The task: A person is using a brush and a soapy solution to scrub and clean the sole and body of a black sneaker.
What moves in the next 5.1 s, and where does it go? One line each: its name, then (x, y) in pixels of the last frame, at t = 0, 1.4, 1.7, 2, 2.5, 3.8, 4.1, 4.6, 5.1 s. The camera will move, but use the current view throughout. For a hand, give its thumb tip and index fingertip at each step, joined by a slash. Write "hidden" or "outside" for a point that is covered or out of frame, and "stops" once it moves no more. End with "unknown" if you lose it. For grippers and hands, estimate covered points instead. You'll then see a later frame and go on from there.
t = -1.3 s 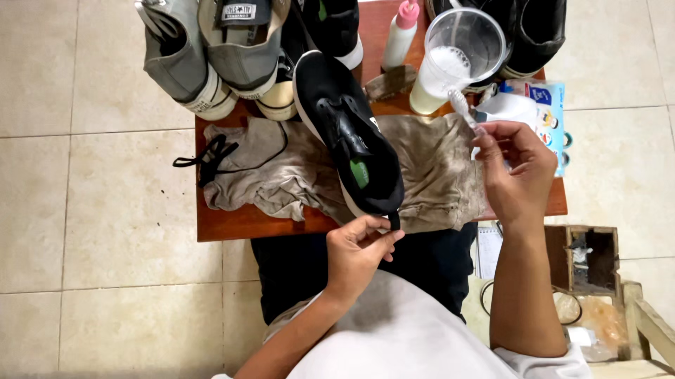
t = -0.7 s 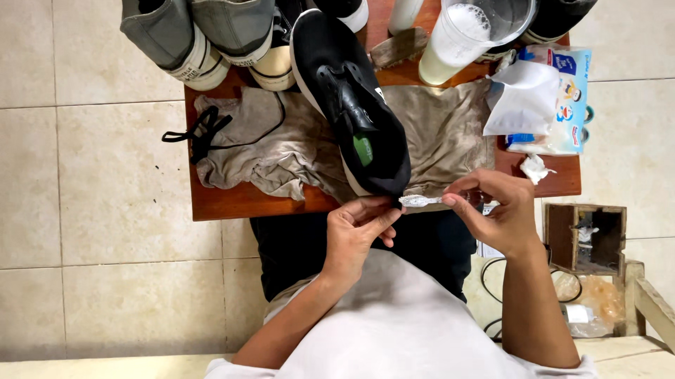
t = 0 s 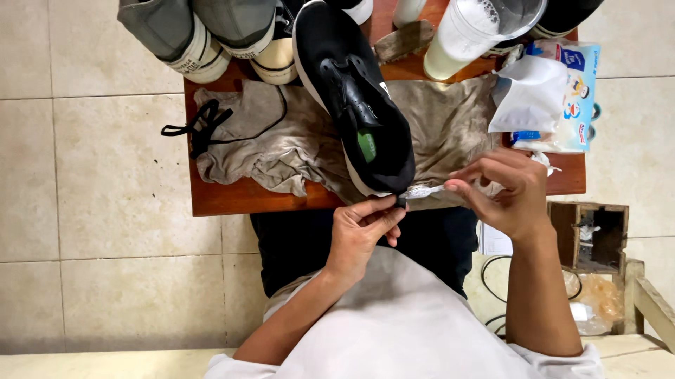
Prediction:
clear plastic toothbrush: (451, 186) (439, 185) (428, 193) (429, 196) (435, 197) (460, 201) (447, 201) (436, 190) (443, 192)
black Fila sneaker without laces: (354, 100) (355, 99) (354, 99) (354, 98) (356, 99) (363, 98) (365, 96) (370, 101) (365, 103)
left hand: (404, 213)/(399, 197) (408, 213)/(402, 197) (407, 212)/(400, 195) (404, 213)/(397, 197) (401, 212)/(397, 197) (393, 188)/(418, 193) (414, 188)/(415, 188) (404, 184)/(407, 184) (400, 181)/(406, 184)
right hand: (444, 179)/(456, 181) (428, 180)/(445, 185) (420, 186)/(436, 190) (421, 190)/(438, 193) (425, 190)/(443, 196) (455, 199)/(456, 196) (440, 198)/(444, 192) (430, 182)/(436, 178) (441, 186)/(446, 180)

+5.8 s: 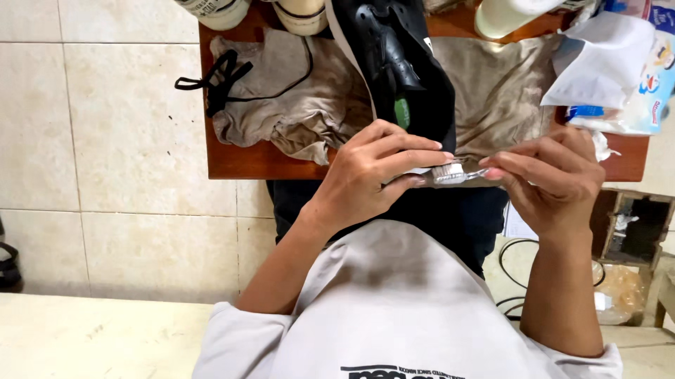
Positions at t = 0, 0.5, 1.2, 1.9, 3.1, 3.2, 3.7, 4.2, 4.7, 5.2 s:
clear plastic toothbrush: (486, 172) (474, 173) (471, 178) (469, 171) (474, 168) (461, 169) (471, 170) (457, 167) (480, 162) (466, 171)
black Fila sneaker without laces: (399, 72) (398, 68) (403, 77) (404, 70) (421, 53) (422, 53) (421, 54) (417, 54) (414, 50) (408, 51)
left hand: (427, 170)/(445, 156) (428, 163)/(442, 160) (437, 179)/(432, 177) (444, 168)/(448, 170) (450, 163)/(449, 161) (447, 162)/(447, 162) (447, 162)/(447, 162) (446, 163)/(444, 163) (444, 164)/(445, 164) (446, 170)/(445, 168)
right hand: (486, 165)/(491, 160) (473, 170)/(477, 162) (469, 173)/(471, 166) (466, 166)/(474, 160) (470, 162)/(481, 159) (455, 162)/(465, 160) (466, 162)/(476, 160) (453, 162)/(462, 158) (472, 158)/(483, 153) (459, 163)/(466, 159)

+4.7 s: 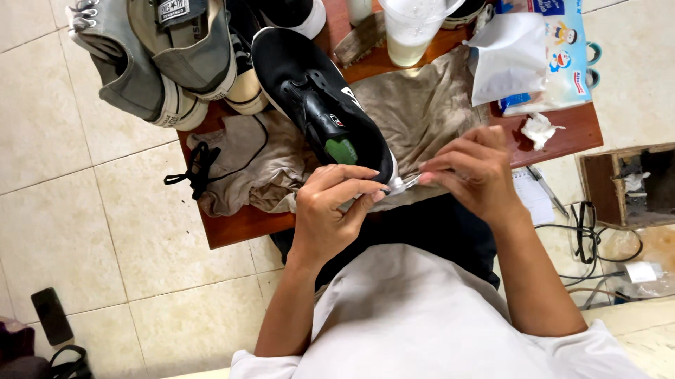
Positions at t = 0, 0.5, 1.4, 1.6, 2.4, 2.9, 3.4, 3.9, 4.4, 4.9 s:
clear plastic toothbrush: (425, 176) (413, 188) (411, 194) (417, 192) (422, 190) (414, 183) (411, 183) (413, 182) (411, 186) (408, 183)
right hand: (416, 174)/(425, 167) (405, 183)/(410, 178) (404, 190)/(412, 188) (413, 188)/(417, 183) (417, 189)/(425, 181) (406, 178)/(412, 173) (404, 177)/(409, 172) (405, 180)/(415, 173) (405, 181)/(413, 178) (401, 177)/(409, 173)

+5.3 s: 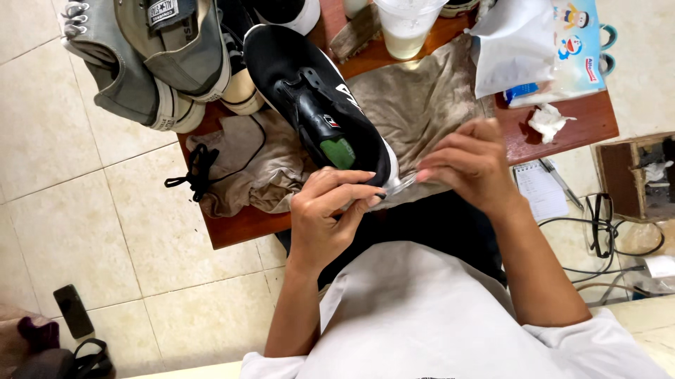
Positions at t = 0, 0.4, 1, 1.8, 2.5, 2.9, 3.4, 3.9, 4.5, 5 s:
clear plastic toothbrush: (421, 174) (418, 171) (428, 163) (408, 180) (412, 174) (446, 146) (405, 235) (414, 217) outside outside
black Fila sneaker without laces: (320, 112) (320, 109) (320, 109) (323, 110) (324, 110) (325, 109) (331, 108) (329, 105) (321, 82) (314, 71)
left hand: (379, 195)/(378, 194) (378, 192)/(380, 192) (379, 192)/(379, 191) (380, 193)/(380, 193) (381, 194)/(380, 194) (380, 191)/(380, 192) (381, 190)/(384, 189) (384, 191)/(388, 189) (397, 172)/(397, 157) (372, 136)/(376, 135)
right hand: (414, 172)/(422, 165) (408, 169)/(415, 162) (421, 162)/(431, 154) (399, 175)/(405, 168) (402, 168)/(410, 164) (432, 140)/(442, 137) (402, 229)/(391, 227) (410, 211)/(399, 208) outside outside

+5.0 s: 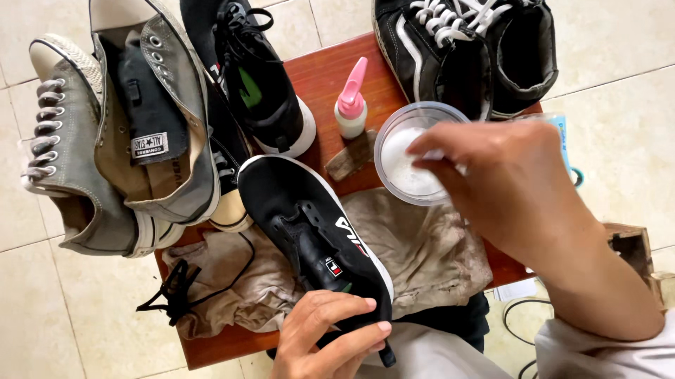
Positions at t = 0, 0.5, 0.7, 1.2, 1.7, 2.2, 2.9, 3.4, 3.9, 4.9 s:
clear plastic toothbrush: (441, 161) (513, 180) (507, 222) (497, 220) (477, 239) (383, 349) (374, 370) (380, 342) (388, 329) (387, 345)
black Fila sneaker without laces: (319, 244) (326, 259) (328, 264) (330, 269) (333, 276) (336, 272) (336, 272) (319, 270) (316, 272) (322, 275)
left hand: (382, 328)/(386, 326) (379, 355)/(383, 344) outside/(385, 343) (388, 346)/(394, 338) (382, 345)/(379, 331) (382, 342)/(382, 319) (384, 345)/(384, 322) (382, 347)/(378, 324) (380, 347)/(378, 325) (361, 367)/(361, 342)
right hand: (415, 159)/(415, 156) (516, 180)/(548, 180) (538, 235)/(542, 255) (488, 236)/(502, 213) (482, 238)/(468, 226) outside outside (374, 369)/(368, 374) (384, 358)/(377, 362) (387, 367)/(382, 378)

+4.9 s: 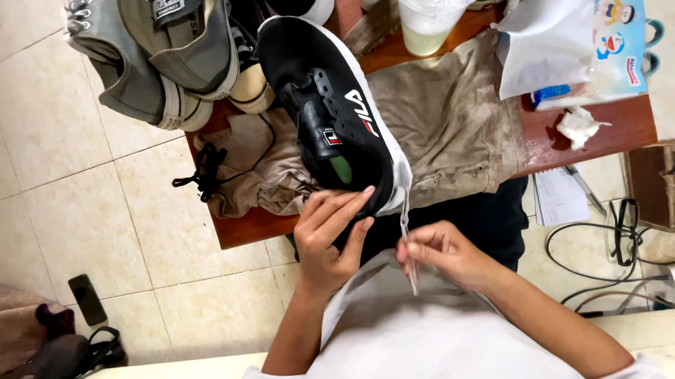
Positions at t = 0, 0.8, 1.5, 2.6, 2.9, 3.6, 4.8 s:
clear plastic toothbrush: (406, 228) (400, 213) (396, 223) (376, 245) (431, 220) (438, 204) (436, 202)
left hand: (371, 215)/(371, 191) (375, 207)/(376, 185) (381, 204)/(380, 183) (381, 205)/(381, 180) (371, 216)/(371, 192) (399, 201)/(386, 189) (379, 184)/(372, 181)
right hand: (405, 247)/(400, 260) (396, 229)/(388, 245) (389, 242)/(380, 256) (374, 266)/(372, 275) (437, 223)/(428, 218) (442, 197)/(436, 198) (442, 199)/(440, 200)

